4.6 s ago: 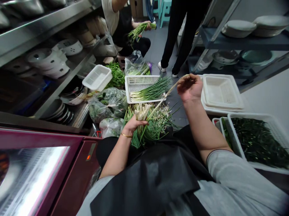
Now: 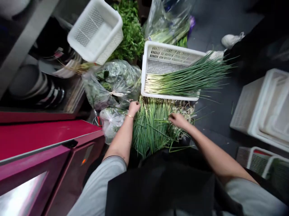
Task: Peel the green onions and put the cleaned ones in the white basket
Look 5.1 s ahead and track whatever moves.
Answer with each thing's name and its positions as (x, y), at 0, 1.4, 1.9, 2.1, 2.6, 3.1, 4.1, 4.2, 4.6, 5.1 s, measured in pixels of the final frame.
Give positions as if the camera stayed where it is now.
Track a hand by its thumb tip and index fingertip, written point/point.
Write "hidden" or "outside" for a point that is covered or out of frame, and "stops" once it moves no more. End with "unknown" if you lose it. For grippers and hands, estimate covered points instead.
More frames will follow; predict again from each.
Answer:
bunch of green onions with dirty roots: hidden (157, 123) (165, 130) (162, 131) (162, 158) (157, 197) (244, 199) (235, 210) outside hidden
left hand: (140, 104)/(141, 104) (151, 117)/(153, 110) (171, 120)/(168, 115) (170, 125)/(166, 121) (170, 169)/(169, 153) (163, 207)/(163, 178) (177, 171)/(182, 166) (187, 189)/(196, 178) outside outside/(285, 158)
right hand: (172, 119)/(171, 118) (161, 109)/(165, 108) (162, 128)/(165, 123) (160, 140)/(163, 130) (195, 136)/(179, 132) outside/(164, 192) (244, 188)/(250, 178) (239, 204)/(243, 189) unknown

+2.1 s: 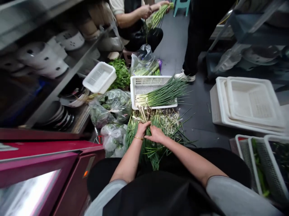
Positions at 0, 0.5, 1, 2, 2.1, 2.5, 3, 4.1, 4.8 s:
bunch of green onions with dirty roots: (147, 129) (144, 139) (137, 153) (183, 140) (178, 146) (217, 158) hidden (187, 160) (180, 156)
left hand: (151, 122)/(149, 121) (149, 143)/(150, 137) (143, 163)/(144, 150) (145, 132)/(151, 134) (146, 133)/(153, 131) (167, 132)/(174, 128) (198, 123)/(193, 113) unknown
right hand: (146, 135)/(149, 129) (158, 117)/(152, 120) (145, 160)/(138, 143) (176, 130)/(179, 126) (173, 136)/(175, 130) (215, 142)/(217, 131) unknown

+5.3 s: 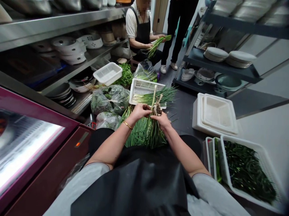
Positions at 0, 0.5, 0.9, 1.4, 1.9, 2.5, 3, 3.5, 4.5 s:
bunch of green onions with dirty roots: (155, 121) (172, 125) (181, 127) (181, 126) (177, 124) (188, 123) (169, 117) (171, 122) (169, 120)
left hand: (154, 112)/(150, 110) (156, 109)/(154, 108) (153, 93)/(152, 92) (155, 91)/(152, 92) (161, 98)/(158, 99) (162, 85)/(158, 85) (169, 98)/(166, 95) (168, 95)/(166, 94) (164, 110)/(163, 114)
right hand: (150, 116)/(152, 111) (168, 127)/(167, 121) (178, 132)/(175, 128) (179, 130)/(177, 127) (175, 128)/(172, 125) (184, 121)/(184, 120) (163, 112)/(162, 109) (165, 119)/(164, 117) (166, 116)/(166, 112)

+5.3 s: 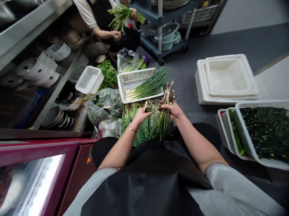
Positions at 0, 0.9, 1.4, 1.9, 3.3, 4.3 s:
left hand: (155, 113)/(152, 110) (152, 108)/(150, 109) (154, 108)/(152, 109) (154, 110)/(154, 113) (140, 96)/(142, 102) (155, 116)/(155, 113)
right hand: (161, 106)/(161, 102) (155, 108)/(157, 105) (158, 108)/(159, 105) (157, 114)/(157, 111) (161, 111)/(161, 108) (160, 109)/(163, 106)

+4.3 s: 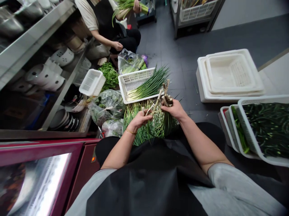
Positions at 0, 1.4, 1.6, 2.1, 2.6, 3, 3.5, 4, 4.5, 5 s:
bunch of green onions with dirty roots: (167, 110) (161, 115) (161, 115) (162, 114) (184, 112) (179, 108) (184, 110) (165, 112) (163, 117) (159, 115)
left hand: (154, 115)/(155, 112) (154, 107)/(150, 109) (151, 107)/(148, 109) (150, 107)/(146, 109) (130, 103)/(127, 103) (151, 95)/(152, 100) (137, 92)/(136, 94) (149, 100)/(150, 102) (154, 104)/(150, 106) (148, 102)/(148, 102)
right hand: (159, 108)/(162, 105) (155, 114)/(154, 110) (157, 110)/(155, 107) (156, 113)/(156, 109) (179, 113)/(179, 110) (173, 111)/(173, 108) (177, 112)/(177, 109) (159, 113)/(158, 110) (157, 116)/(157, 111) (153, 116)/(154, 113)

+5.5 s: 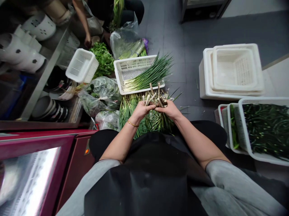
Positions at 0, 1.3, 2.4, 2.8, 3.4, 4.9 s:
bunch of green onions with dirty roots: (162, 109) (163, 110) (166, 109) (165, 110) (167, 110) (171, 108)
left hand: (158, 106)/(154, 107) (157, 101)/(153, 103) (160, 104)/(156, 105) (159, 105)/(155, 106) (151, 99)/(149, 101) (147, 97)/(147, 98)
right hand: (155, 109)/(157, 106) (157, 112)/(158, 108) (159, 108)/(160, 105) (158, 109)/(159, 106) (159, 109)/(161, 106) (165, 108)/(166, 105)

